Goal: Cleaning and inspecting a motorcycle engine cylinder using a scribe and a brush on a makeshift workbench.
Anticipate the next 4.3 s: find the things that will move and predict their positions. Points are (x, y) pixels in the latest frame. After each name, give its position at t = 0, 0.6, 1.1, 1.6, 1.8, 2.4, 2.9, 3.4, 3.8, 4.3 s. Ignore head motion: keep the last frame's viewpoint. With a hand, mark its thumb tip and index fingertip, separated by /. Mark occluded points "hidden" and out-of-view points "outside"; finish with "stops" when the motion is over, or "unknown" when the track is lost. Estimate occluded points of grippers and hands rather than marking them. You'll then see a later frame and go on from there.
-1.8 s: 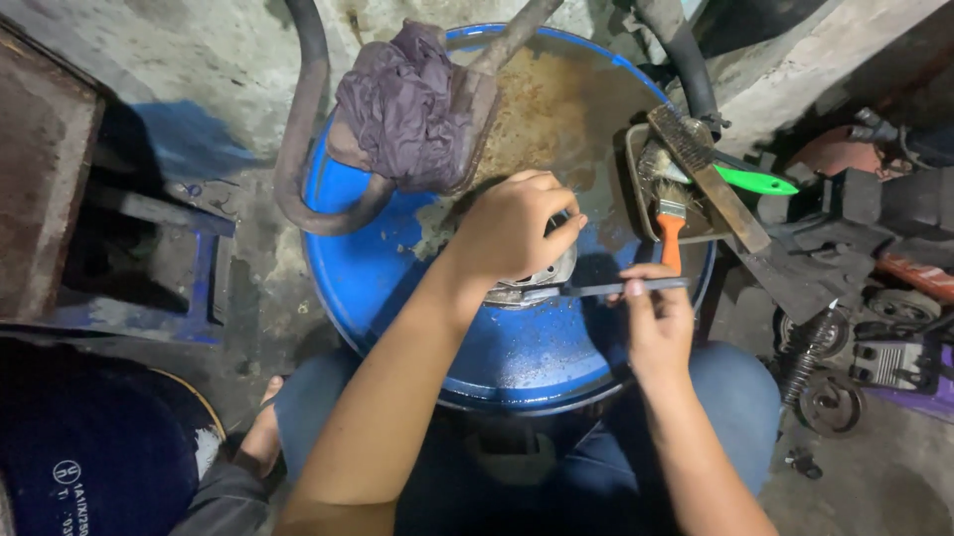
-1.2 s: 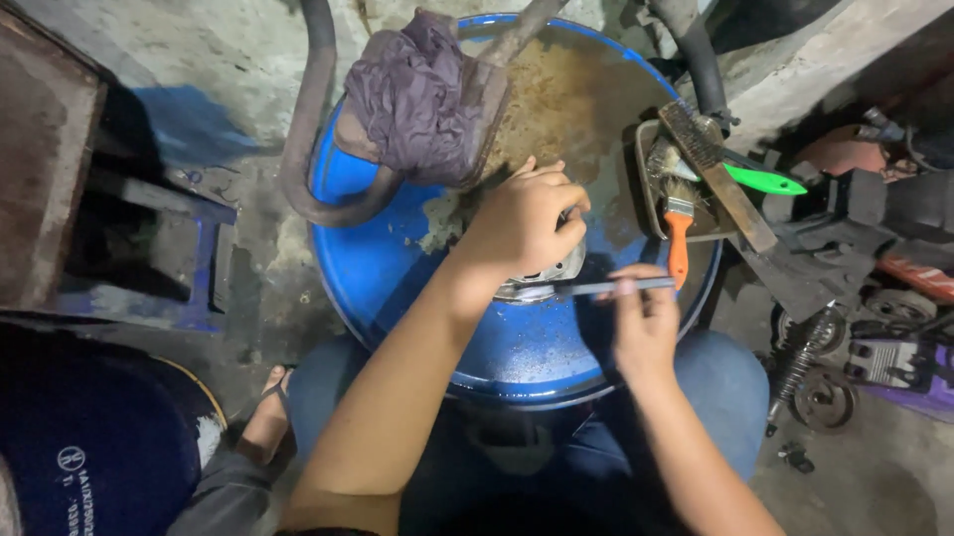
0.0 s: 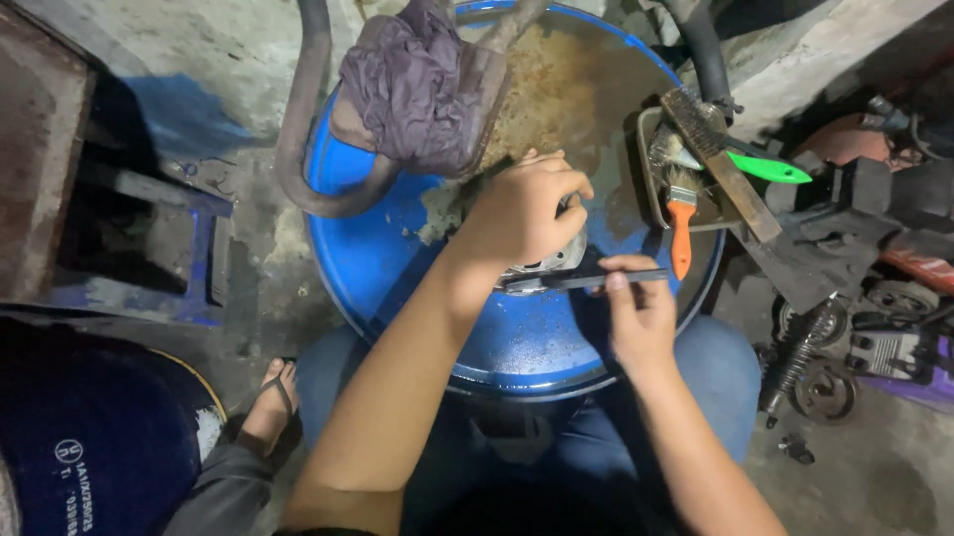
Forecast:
dark gray toothbrush-style brush: (587, 281) (616, 267) (604, 277) (627, 271) (607, 277) (654, 267) (652, 270) (670, 270) (664, 269) (659, 272)
left hand: (574, 203)/(587, 193) (572, 198)/(592, 182) (571, 197)/(594, 180) (577, 194)/(589, 180) (606, 227)/(591, 221) (575, 225)/(603, 202) (572, 225)/(596, 203) stops
right hand: (614, 270)/(607, 265) (644, 253)/(630, 249) (620, 268)/(611, 266) (660, 261)/(645, 258) (632, 266)/(620, 263) (694, 261)/(674, 262) (691, 262)/(672, 264) (710, 265)/(690, 265) (702, 264)/(684, 266) (696, 265)/(677, 266)

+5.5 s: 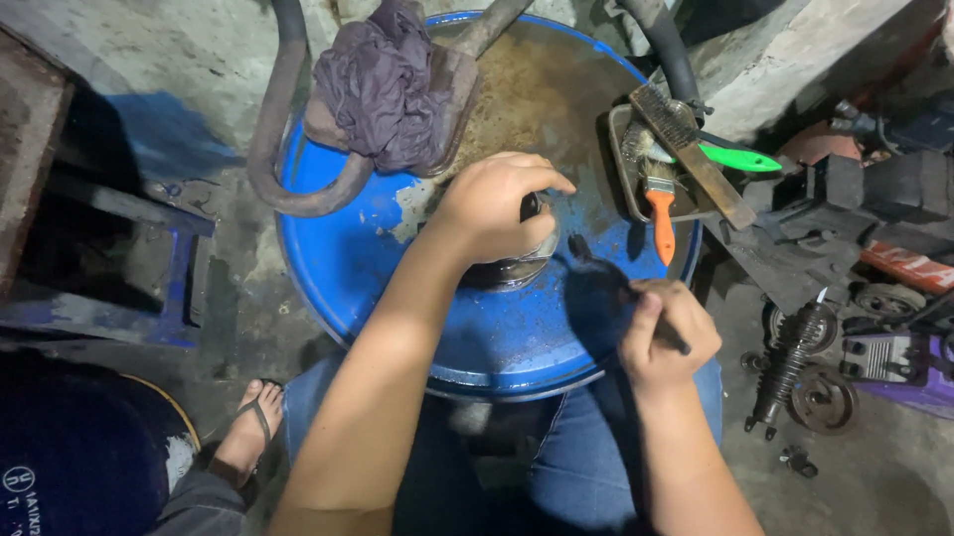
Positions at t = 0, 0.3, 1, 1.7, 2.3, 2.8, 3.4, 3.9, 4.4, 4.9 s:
dark gray toothbrush-style brush: (629, 290) (593, 300) (592, 305) (603, 281) (602, 289) (617, 293) (603, 290) (607, 290) (597, 302) (612, 295)
right hand: (652, 291)/(626, 295) (586, 311)/(588, 315) (584, 317)/(588, 319) (601, 293)/(597, 295) (598, 304)/(598, 305) (627, 311)/(615, 295) (615, 300)/(601, 296) (619, 294)/(606, 297) (608, 306)/(598, 313) (626, 289)/(615, 300)

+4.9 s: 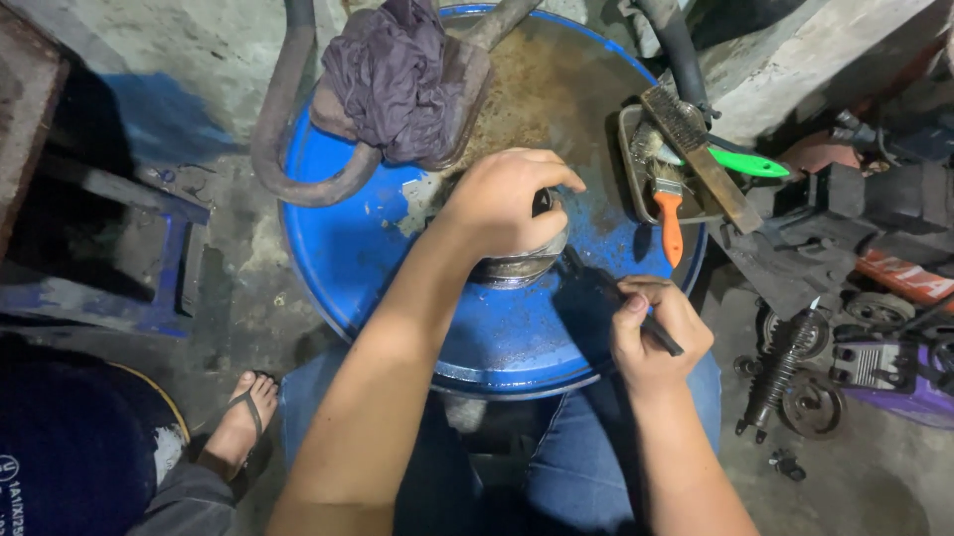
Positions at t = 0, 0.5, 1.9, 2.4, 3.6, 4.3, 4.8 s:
dark gray toothbrush-style brush: (622, 295) (622, 297) (608, 270) (596, 275) (578, 274) (562, 279) (593, 271)
right hand: (637, 290)/(624, 300) (636, 292)/(622, 304) (629, 266)/(660, 257) (625, 268)/(638, 272) (593, 271)/(596, 266) (574, 276)/(573, 270) (614, 262)/(613, 259)

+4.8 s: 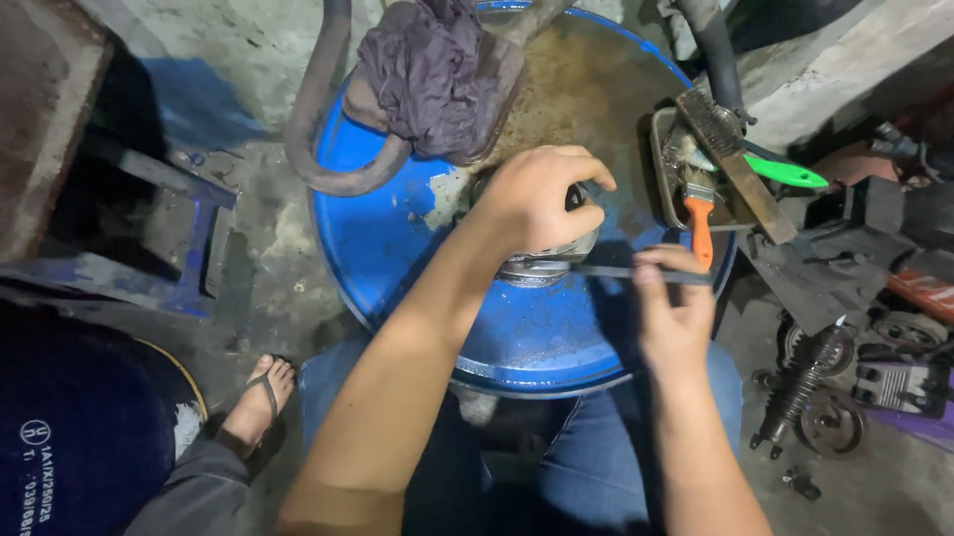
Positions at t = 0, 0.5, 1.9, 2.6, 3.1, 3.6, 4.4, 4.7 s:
dark gray toothbrush-style brush: (620, 272) (631, 269) (605, 277) (592, 276) (625, 270) (649, 267) (617, 268) (603, 273)
right hand: (641, 265)/(641, 261) (658, 261)/(657, 258) (632, 271)/(628, 274) (614, 268)/(610, 266) (658, 261)/(657, 261) (685, 256)/(688, 241) (642, 258)/(640, 243) (622, 262)/(621, 246)

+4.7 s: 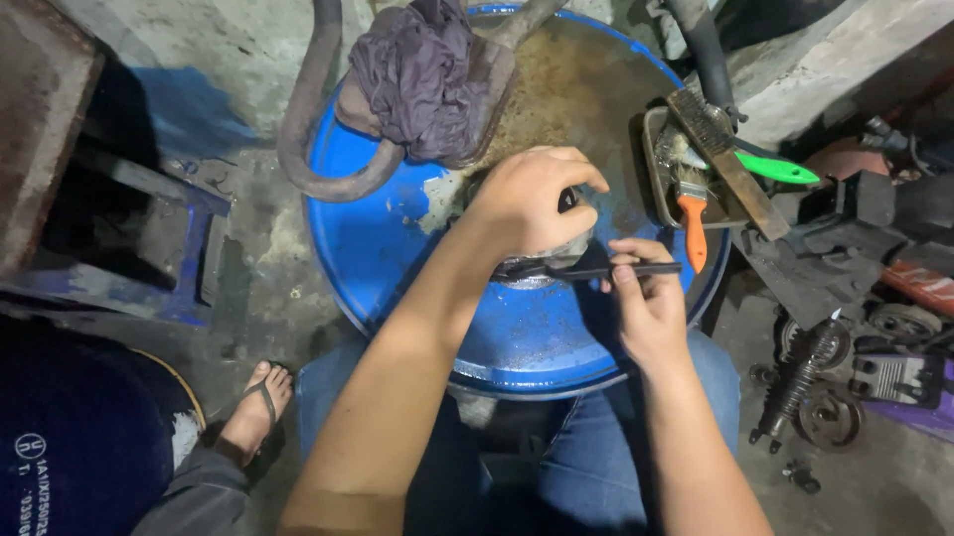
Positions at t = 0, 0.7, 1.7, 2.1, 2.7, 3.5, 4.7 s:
dark gray toothbrush-style brush: (599, 272) (635, 261) (623, 269) (612, 272) (633, 264) (618, 271) (575, 282)
left hand: (587, 209)/(600, 188) (586, 207)/(600, 189) (611, 201)/(605, 178) (627, 185)/(599, 172) (622, 185)/(604, 172) (618, 172)/(608, 160) (611, 161)/(600, 156)
right hand: (618, 261)/(616, 245) (671, 255)/(665, 240) (654, 260)/(684, 257) (645, 263)/(659, 259) (681, 256)/(689, 253) (663, 260)/(673, 257) (600, 276)/(614, 277)

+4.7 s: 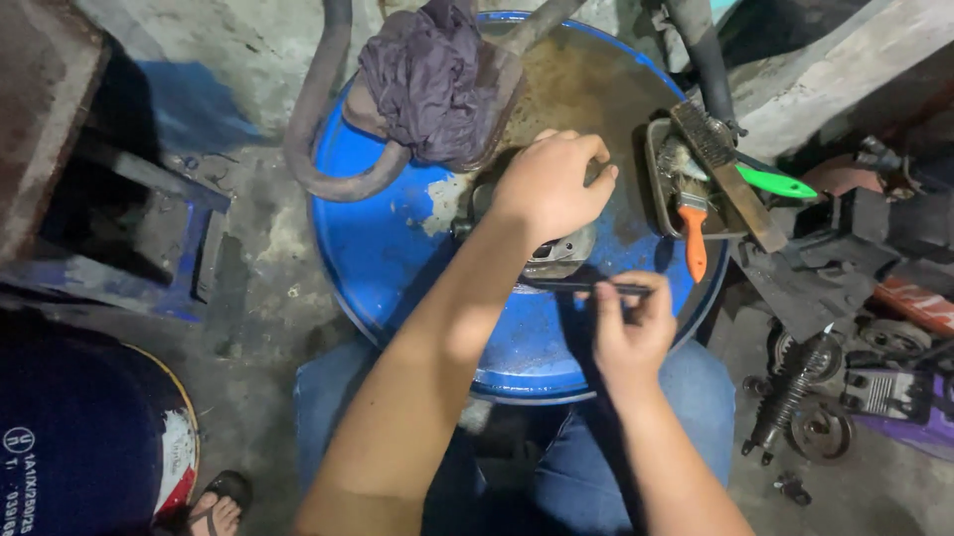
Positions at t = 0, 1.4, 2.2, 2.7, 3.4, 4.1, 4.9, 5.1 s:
dark gray toothbrush-style brush: (575, 287) (601, 282) (620, 278) (625, 278) (626, 274) (627, 275) (611, 276) (635, 271)
right hand: (600, 282)/(614, 283) (634, 274)/(651, 274) (670, 268)/(666, 262) (670, 266)/(663, 255) (672, 264)/(661, 254) (674, 267)/(654, 267) (665, 266)/(645, 267) (690, 267)/(668, 265)

